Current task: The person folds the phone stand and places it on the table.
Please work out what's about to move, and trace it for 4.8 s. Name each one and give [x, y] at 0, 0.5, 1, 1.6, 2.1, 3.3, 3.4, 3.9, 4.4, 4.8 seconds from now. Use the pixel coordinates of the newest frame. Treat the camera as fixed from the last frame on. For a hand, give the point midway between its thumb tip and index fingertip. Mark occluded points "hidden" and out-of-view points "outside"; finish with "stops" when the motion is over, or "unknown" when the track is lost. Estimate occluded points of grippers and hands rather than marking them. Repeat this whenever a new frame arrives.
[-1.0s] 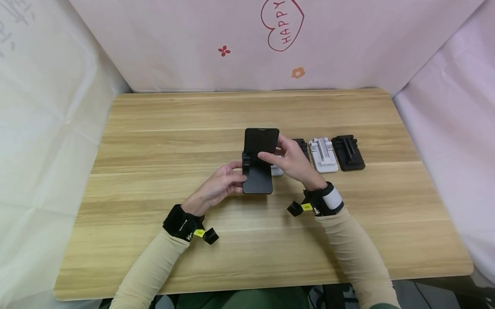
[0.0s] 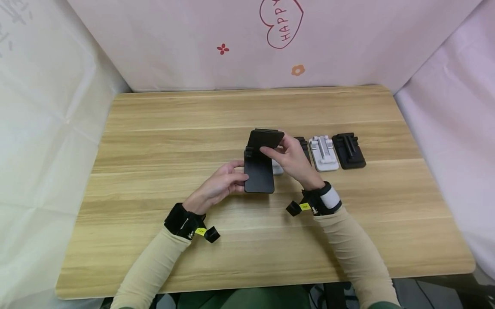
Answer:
black folding phone stand: [261, 163] [256, 161] [250, 160] [247, 160] [246, 159] [246, 158] stops
left hand: [255, 170] [251, 168] [247, 164] [245, 161] [242, 161] [244, 158] stops
right hand: [266, 142] [270, 136] [273, 137] [266, 147] [257, 162] [251, 172] [250, 173] [262, 159] [269, 146] [268, 145]

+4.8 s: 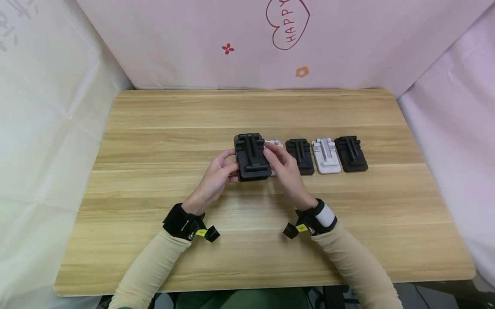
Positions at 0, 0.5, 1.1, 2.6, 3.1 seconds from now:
black folding phone stand: [252, 157] [252, 158] [253, 158] [253, 158] [289, 151]
right hand: [271, 147] [269, 150] [269, 151] [268, 158] [300, 150]

